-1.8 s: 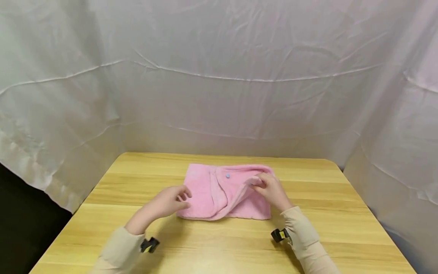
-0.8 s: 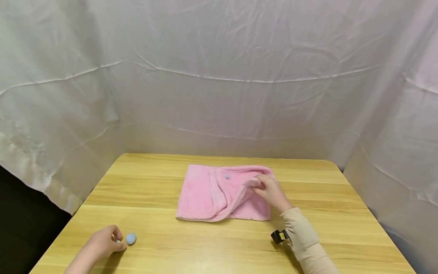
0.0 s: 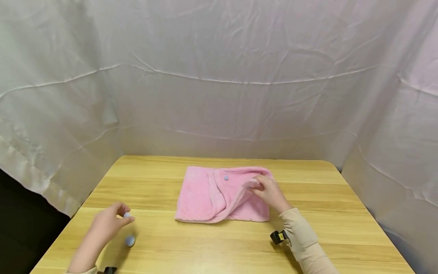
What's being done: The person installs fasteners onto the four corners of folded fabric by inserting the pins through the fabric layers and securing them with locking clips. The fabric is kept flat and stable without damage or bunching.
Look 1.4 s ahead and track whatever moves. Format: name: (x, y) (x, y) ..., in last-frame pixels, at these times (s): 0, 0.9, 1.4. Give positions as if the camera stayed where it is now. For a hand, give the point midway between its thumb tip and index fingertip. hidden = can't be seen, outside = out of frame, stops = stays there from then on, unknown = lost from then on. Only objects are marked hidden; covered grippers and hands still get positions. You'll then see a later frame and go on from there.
round blue locking clip: (127, 215) (183, 179) (214, 173)
left hand: (133, 216) (187, 180) (219, 174)

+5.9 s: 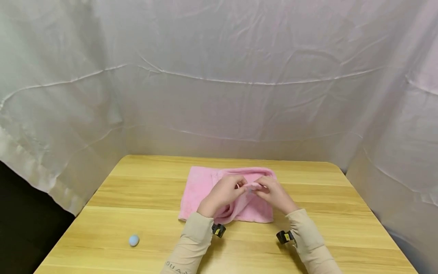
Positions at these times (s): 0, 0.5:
left hand: (249, 188) (231, 176)
right hand: (254, 190) (284, 190)

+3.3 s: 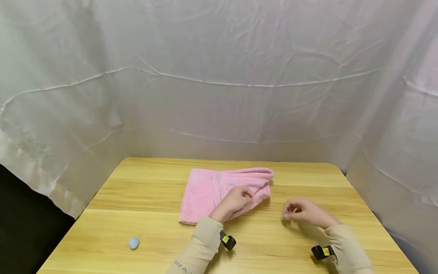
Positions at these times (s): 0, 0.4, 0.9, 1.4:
blue-headed fastener pin: (286, 216) (266, 204) (255, 199) (253, 198)
left hand: (255, 201) (249, 193) stops
right hand: (286, 215) (266, 204) (256, 199) (253, 193)

